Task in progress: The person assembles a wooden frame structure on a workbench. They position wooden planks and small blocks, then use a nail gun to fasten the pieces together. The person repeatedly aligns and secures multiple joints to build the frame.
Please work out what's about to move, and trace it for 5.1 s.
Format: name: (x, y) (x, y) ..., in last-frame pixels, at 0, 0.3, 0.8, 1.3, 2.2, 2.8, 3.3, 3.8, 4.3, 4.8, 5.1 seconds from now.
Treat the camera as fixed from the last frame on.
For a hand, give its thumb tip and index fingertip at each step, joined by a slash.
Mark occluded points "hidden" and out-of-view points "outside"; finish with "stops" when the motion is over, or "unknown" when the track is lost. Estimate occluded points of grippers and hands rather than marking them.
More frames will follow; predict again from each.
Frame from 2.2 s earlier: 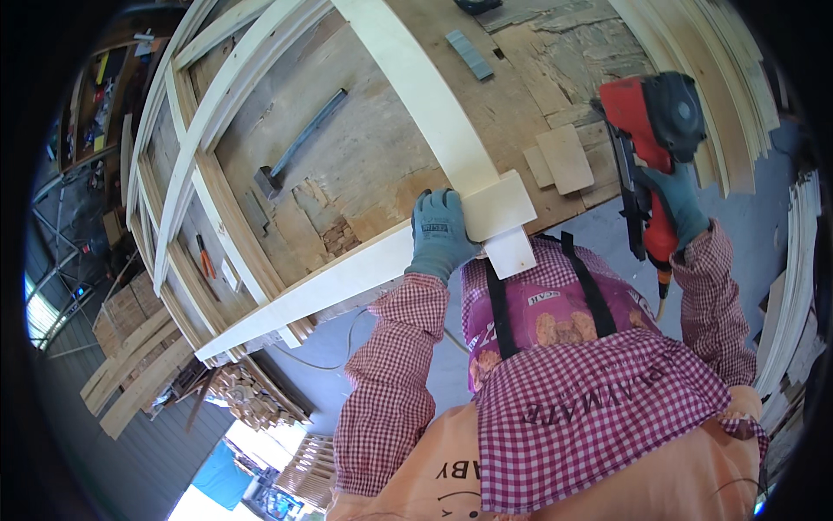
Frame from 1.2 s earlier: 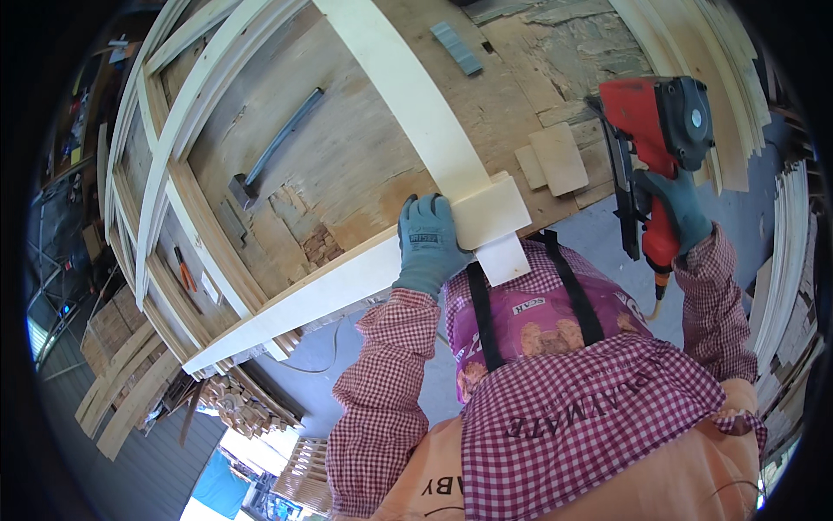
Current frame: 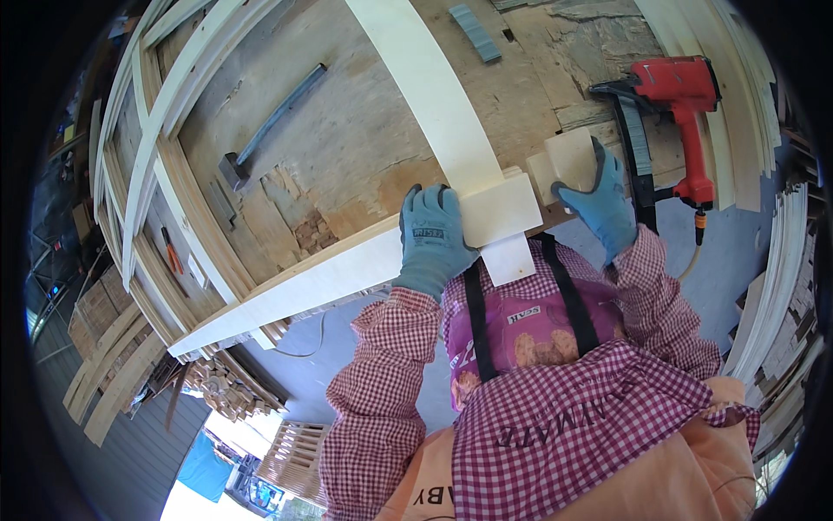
red pneumatic nail gun: (670, 117) (670, 117) (670, 117) (670, 117) (670, 117) (670, 117) (664, 112) (669, 166) (676, 168) (621, 238) (613, 256)
small stack of wooden blocks: (568, 162) (566, 163) (551, 144) (544, 162) (541, 159) (571, 138) stops
long pale wooden plank: (325, 279) (328, 278) (327, 279) (329, 281) (329, 278) (322, 282) (316, 284) (316, 281) (315, 282) (312, 287) (310, 288)
left hand: (475, 245)/(450, 194) (476, 247)/(451, 196) (478, 245)/(453, 196) (479, 244)/(453, 196) (478, 243)/(452, 196) (472, 244)/(448, 194) (471, 238)/(448, 194) (478, 243)/(456, 194) (479, 232)/(455, 192) (491, 235)/(462, 188) (490, 235)/(461, 187)
right hand: (554, 188)/(590, 141) (554, 190)/(586, 142) (561, 151)/(573, 112) (552, 158)/(563, 137) (552, 166)/(566, 133) (616, 124)/(638, 99) (675, 123)/(675, 116) (652, 191)/(664, 172) (663, 190)/(661, 191) (629, 320)/(623, 308) (609, 315)/(611, 325)

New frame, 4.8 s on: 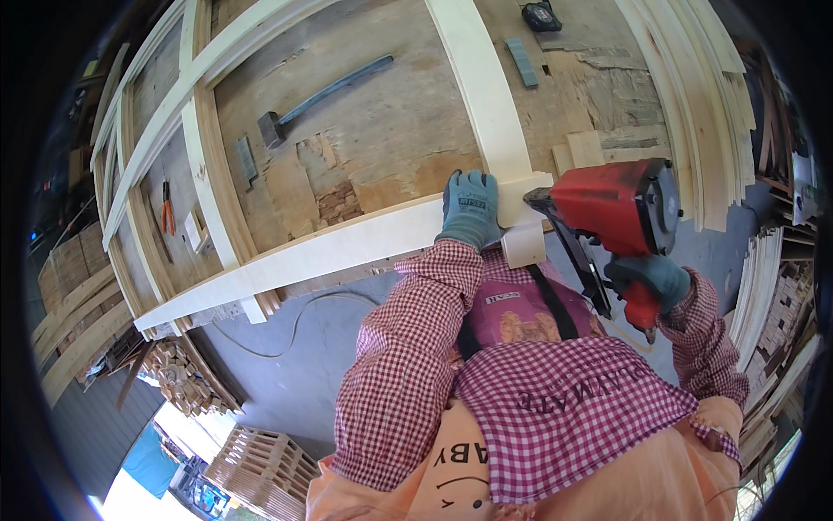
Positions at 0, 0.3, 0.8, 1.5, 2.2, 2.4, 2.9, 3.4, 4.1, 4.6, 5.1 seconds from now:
red pneumatic nail gun: (618, 228) (611, 238) (594, 246) (643, 206) (673, 128) (649, 34) stops
small stack of wooden blocks: (581, 151) (581, 151) (581, 151) (581, 151) (581, 151) (581, 151) (580, 86) outside outside outside outside
long pale wooden plank: (332, 251) (329, 252) (323, 253) (314, 250) (302, 197) stops
long pale wooden plank: (185, 86) (185, 86) (185, 86) (185, 86) (185, 86) (185, 86) (218, 69) (214, 75) (213, 76) (217, 75) (219, 70)
left hand: (506, 227)/(487, 184) (506, 226)/(487, 183) (506, 224)/(489, 183) (507, 224)/(493, 185) (451, 147)/(444, 110) (401, 19)/outside outside outside outside outside outside
right hand: (623, 297)/(620, 284) (610, 287)/(611, 297) (594, 304)/(591, 277) (635, 231)/(639, 210) (680, 146)/(686, 141) (646, 163)/(664, 139) (581, 121)/(607, 76) outside outside outside outside

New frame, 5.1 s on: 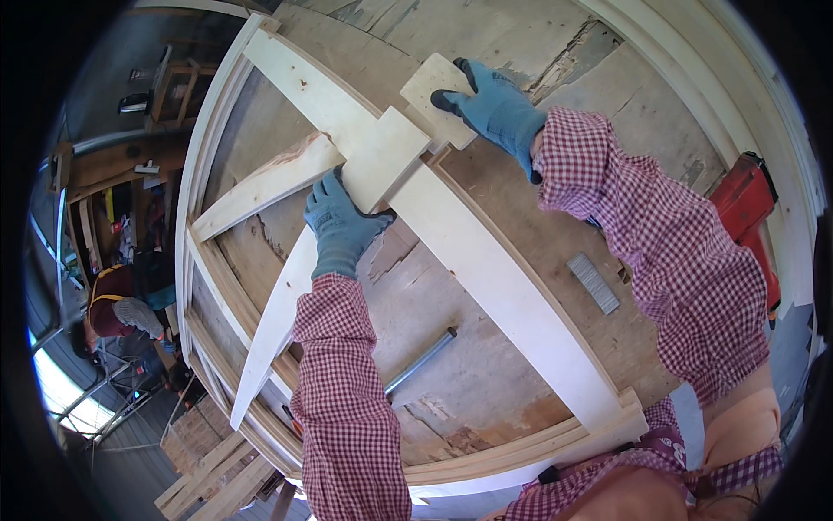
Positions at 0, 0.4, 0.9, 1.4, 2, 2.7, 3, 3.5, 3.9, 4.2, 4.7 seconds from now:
red pneumatic nail gun: (747, 215) (747, 215) (747, 215) (747, 215) (747, 215) (747, 215) (747, 215) (736, 218) (748, 265) (708, 331) (456, 151)
small stack of wooden blocks: (440, 99) (428, 110) (432, 108) (432, 108) (432, 106) (504, 86) (514, 101) stops
long pale wooden plank: (276, 326) (269, 335) (271, 334) (269, 338) (269, 338) (266, 339) (271, 349) (268, 350) (262, 359) stops
left hand: (387, 215)/(337, 171) (386, 215)/(340, 176) (388, 212)/(346, 174) (388, 210)/(345, 171) (389, 208)/(346, 168) (389, 208)/(348, 171) (390, 210)/(347, 172) (396, 203)/(355, 167) (397, 204)/(357, 165) stops
right hand: (435, 99)/(459, 71) (425, 103)/(443, 86) (426, 103)/(443, 73) (428, 106)/(443, 82) (430, 104)/(447, 72) (502, 79)/(506, 58) (695, 116)/(699, 70) (752, 242)/(754, 214) (751, 291)/(766, 252) (719, 358)/(717, 320) (597, 132)/(590, 170)

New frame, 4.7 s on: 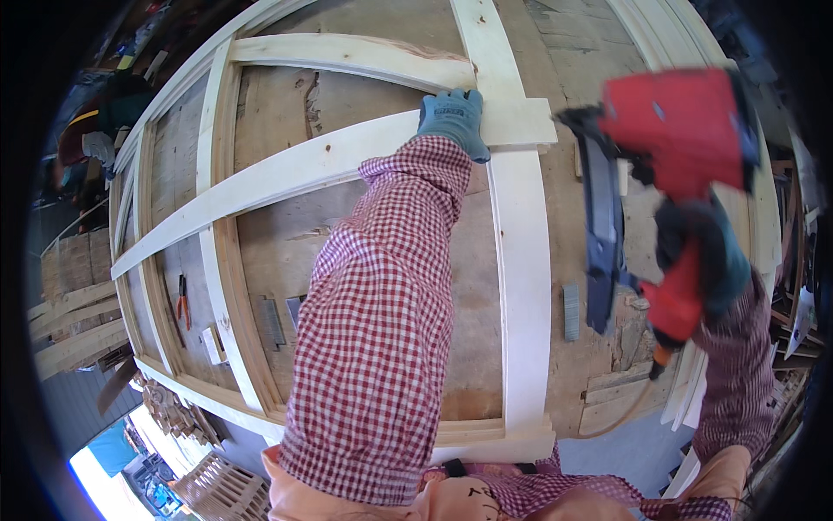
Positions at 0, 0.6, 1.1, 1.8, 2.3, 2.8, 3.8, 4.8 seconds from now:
red pneumatic nail gun: (670, 176) (625, 143) (609, 142) (639, 405) (626, 392) (609, 389) (640, 406) (337, 513)
small stack of wooden blocks: (606, 162) (606, 162) (606, 162) (606, 162) (606, 162) (600, 162) outside outside
long pale wooden plank: (208, 206) (210, 203) (208, 205) (216, 203) (151, 222) stops
left hand: (482, 153)/(471, 103) (483, 152)/(472, 103) (482, 152)/(470, 103) (477, 153)/(466, 99) (504, 162)/(513, 104) (586, 195)/(584, 129) outside/(418, 513) outside
right hand: (693, 217)/(670, 231) (620, 178)/(625, 195) (605, 185)/(611, 201) (620, 433)/(624, 417) (623, 411)/(627, 396) (600, 408)/(602, 398) (588, 393)/(596, 376) (313, 490)/(302, 476)

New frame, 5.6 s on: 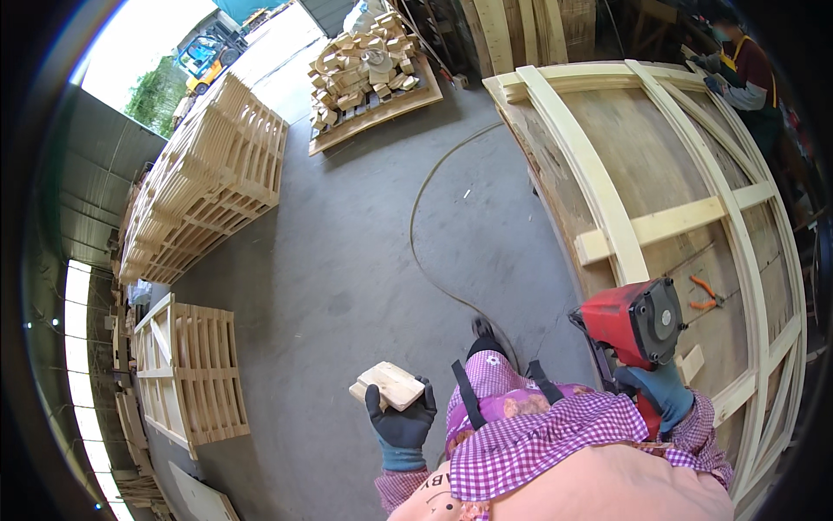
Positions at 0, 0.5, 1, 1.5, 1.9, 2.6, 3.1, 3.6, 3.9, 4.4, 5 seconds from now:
red pneumatic nail gun: (633, 339) (590, 149) (640, 137) (615, 116) stops
small stack of wooden blocks: (388, 387) (372, 158) (434, 69) (487, 63) (505, 74) (506, 78) (500, 57) (514, 63) (504, 64) (523, 67) (522, 76)
long pale wooden plank: (625, 250) (625, 250) (625, 250) (625, 250) (616, 251) (598, 166) (567, 84) (567, 84) (567, 84) (569, 89) (579, 91)
left hand: (371, 385)/(395, 368) (367, 157)/(383, 162) (426, 66)/(442, 81) (478, 59)/(492, 72) (497, 69)/(509, 83) (498, 73)/(510, 87) (496, 52)/(505, 68) (493, 45)/(497, 58) (503, 60)/(507, 71) (527, 72)/(531, 74) (524, 80)/(529, 78)
right hand: (623, 373)/(625, 345) (595, 180)/(596, 189) (638, 148)/(648, 142) (593, 141)/(612, 129) (543, 125)/(565, 115) (546, 128)/(567, 119) (522, 91)/(542, 72) (520, 66)/(520, 73) (511, 67)/(510, 75) (537, 100)/(555, 90) (520, 102)/(541, 91)

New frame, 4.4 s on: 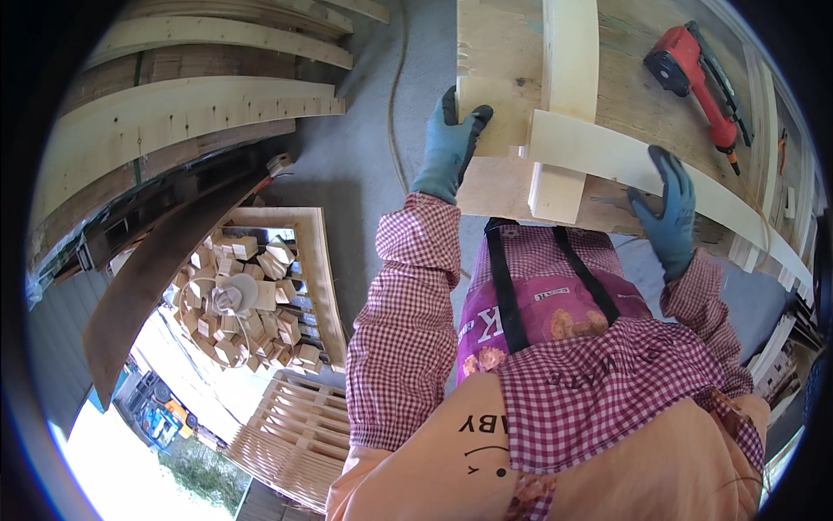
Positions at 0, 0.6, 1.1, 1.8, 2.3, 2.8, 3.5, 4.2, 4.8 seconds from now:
small stack of wooden blocks: (461, 104) (497, 131) (497, 128) (500, 126) (496, 126) (499, 125) stops
left hand: (488, 110)/(470, 90) (518, 137)/(476, 99) (521, 145)/(481, 105) (537, 157)/(476, 107) (537, 155)/(478, 110) (537, 155)/(479, 108) (544, 156)/(489, 112) stops
right hand: (636, 192)/(655, 152) (613, 218)/(637, 175) (619, 186)/(629, 141) (618, 190)/(625, 145) (616, 194)/(633, 142) (557, 232)/(578, 209) (638, 198)/(639, 147) (631, 199)/(639, 147) (632, 203)/(636, 146)

